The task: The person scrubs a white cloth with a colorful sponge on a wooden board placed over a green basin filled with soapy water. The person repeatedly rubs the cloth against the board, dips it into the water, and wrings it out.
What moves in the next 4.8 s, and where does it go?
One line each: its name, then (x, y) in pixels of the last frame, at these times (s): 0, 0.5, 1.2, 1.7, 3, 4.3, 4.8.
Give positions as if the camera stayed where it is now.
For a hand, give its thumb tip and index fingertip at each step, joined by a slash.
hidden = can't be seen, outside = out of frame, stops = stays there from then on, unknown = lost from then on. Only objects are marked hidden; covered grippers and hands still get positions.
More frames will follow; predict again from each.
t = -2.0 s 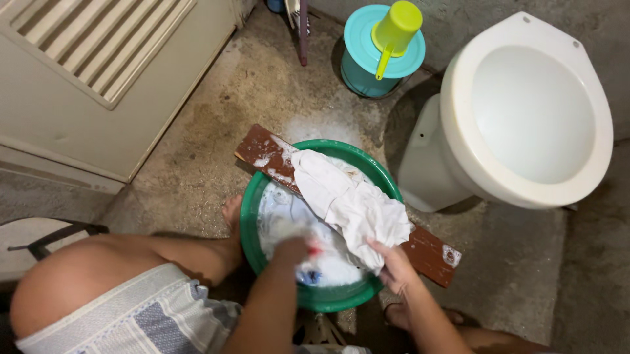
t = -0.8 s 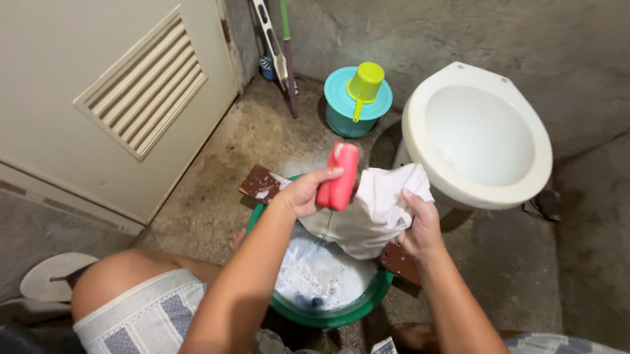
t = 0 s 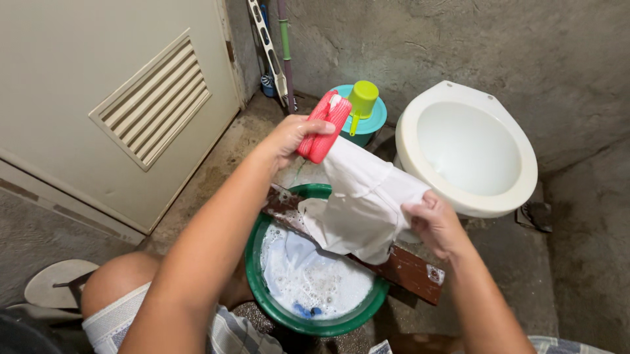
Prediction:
white cloth: (362, 202) (349, 227) (352, 234) (337, 246) (369, 155) (352, 239) (342, 239)
red and blue scrub brush: (325, 126) (315, 192) (315, 216) (301, 230) (304, 60) (335, 239) (329, 219)
brown wooden board: (349, 243) (349, 243) (349, 243) (328, 257) (319, 266) stops
left hand: (330, 126)/(333, 126) (320, 197)/(312, 196) (317, 226)/(306, 214) (302, 243)/(291, 227) (318, 62)/(317, 60) (330, 248)/(321, 237) (330, 229)/(320, 226)
right hand: (407, 199)/(406, 192) (376, 220)/(377, 216) (359, 251)/(363, 241) (343, 269)/(347, 259) (422, 138)/(414, 138) (350, 258)/(343, 252) (359, 231)/(354, 232)

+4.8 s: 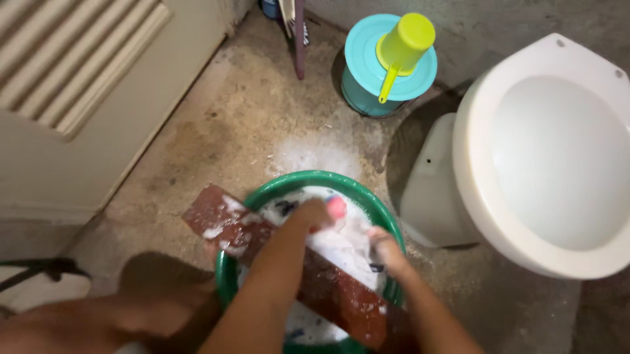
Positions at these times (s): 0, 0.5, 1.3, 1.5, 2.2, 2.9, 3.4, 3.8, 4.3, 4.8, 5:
white cloth: (346, 239) (377, 247) (341, 280) (336, 279) (341, 280) (345, 283) (339, 289) (347, 288) (338, 284) (349, 292) (347, 287)
red and blue scrub brush: (334, 209) (338, 150) (275, 245) (280, 250) (270, 271) (291, 297) (264, 280) (302, 303) (337, 337) (322, 306) (327, 312)
left hand: (333, 225)/(321, 216) (356, 154)/(354, 145) (287, 262)/(275, 235) (279, 272)/(266, 235) (286, 278)/(281, 260) (322, 324)/(313, 302) (288, 292)/(278, 279) (317, 318)/(316, 308) outside/(348, 343) (332, 314)/(327, 299) (341, 333)/(339, 320)
right hand: (369, 234)/(363, 233) (454, 249)/(448, 255) (376, 321)/(374, 316) (354, 321)/(354, 316) (361, 332)/(359, 327) (358, 334)/(355, 329) (359, 341)/(357, 336) (361, 337)/(357, 336) (365, 337)/(359, 338) stops

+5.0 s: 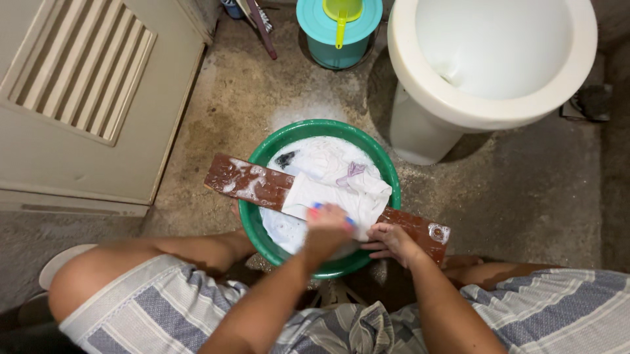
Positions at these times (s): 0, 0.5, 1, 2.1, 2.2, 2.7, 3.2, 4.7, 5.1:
white cloth: (343, 197) (339, 197) (344, 201) (348, 203) (348, 200) (348, 204) (334, 204) (356, 205) (347, 201)
red and blue scrub brush: (329, 215) (336, 221) (286, 200) (297, 186) (298, 187) (298, 187) (341, 198) (315, 189) (354, 224)
left hand: (344, 228)/(339, 218) (351, 232)/(345, 225) (301, 208)/(299, 197) (318, 191)/(306, 181) (319, 192)/(306, 182) (321, 194)/(307, 182) (353, 202)/(345, 191) (337, 201)/(325, 186) (355, 240)/(342, 208)
right hand: (370, 229)/(368, 233) (371, 231)/(367, 233) (370, 232)/(368, 232) (369, 225)/(364, 227) (364, 217)/(364, 218) (360, 221)/(369, 200) (366, 227)/(375, 196) (370, 239)/(381, 201) (371, 238)/(383, 199)

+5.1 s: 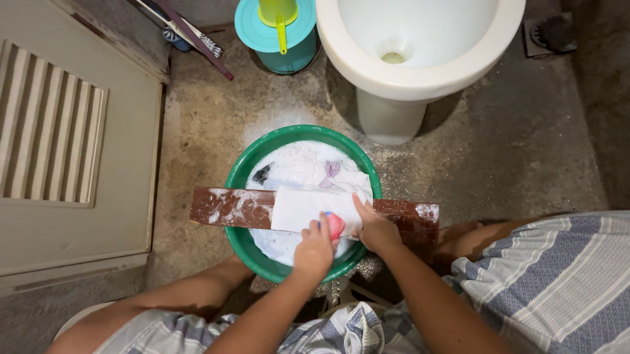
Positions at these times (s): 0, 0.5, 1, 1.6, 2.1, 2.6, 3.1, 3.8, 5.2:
red and blue scrub brush: (333, 225) (334, 224) (331, 181) (343, 181) (349, 179) (348, 202) (336, 230) (332, 224) (306, 201)
left hand: (337, 241)/(318, 213) (341, 235)/(323, 214) (340, 190)/(318, 174) (349, 193)/(333, 171) (363, 194)/(349, 170) (349, 213)/(338, 189) (340, 242)/(329, 219) (335, 243)/(320, 215) (311, 211)/(305, 189)
right hand: (352, 235)/(354, 193) (354, 236)/(355, 194) (356, 235)/(357, 195) (357, 234)/(360, 191) (357, 232)/(364, 200) (357, 230)/(362, 192) (355, 234)/(363, 192) (349, 236)/(356, 193) (348, 234)/(340, 198)

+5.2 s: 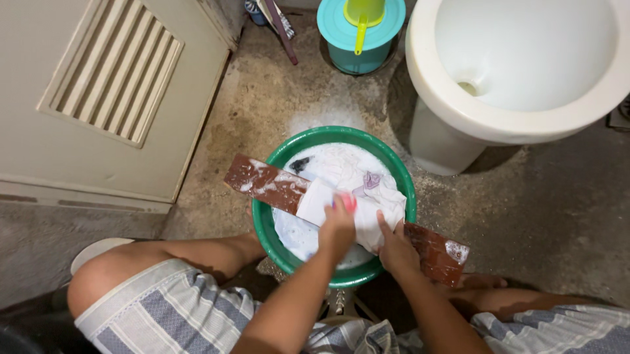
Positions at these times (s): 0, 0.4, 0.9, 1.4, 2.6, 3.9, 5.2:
red and blue scrub brush: (345, 204) (335, 213) (329, 171) (318, 168) (323, 171) (334, 170) (367, 181)
brown wooden board: (345, 217) (345, 217) (345, 217) (345, 217) (356, 206) (351, 199) (351, 199)
left hand: (347, 214)/(348, 192) (343, 222)/(326, 202) (335, 181)/(319, 165) (326, 176)/(307, 160) (328, 181)/(318, 159) (340, 179)/(331, 166) (368, 190)/(363, 169)

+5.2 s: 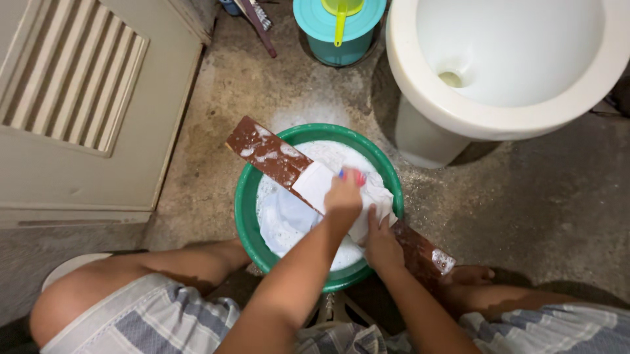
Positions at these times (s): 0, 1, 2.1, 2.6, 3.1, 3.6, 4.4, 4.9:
white cloth: (349, 199) (345, 201) (338, 213) (344, 193) (336, 190) stops
red and blue scrub brush: (352, 178) (316, 185) (283, 201) (331, 188) (332, 206) (328, 205) (314, 185) (319, 209)
left hand: (354, 186)/(348, 166) (317, 201)/(301, 181) (291, 209)/(271, 200) (339, 199)/(327, 188) (338, 221)/(325, 206) (336, 213)/(322, 203) (321, 196)/(311, 184) (327, 219)/(315, 208)
right hand: (366, 244)/(373, 205) (375, 217)/(379, 206) (353, 248)/(361, 227) (341, 228)/(345, 195) (341, 222)/(346, 191) (341, 221)/(346, 191) (338, 224)/(344, 195) (336, 219)/(344, 193)

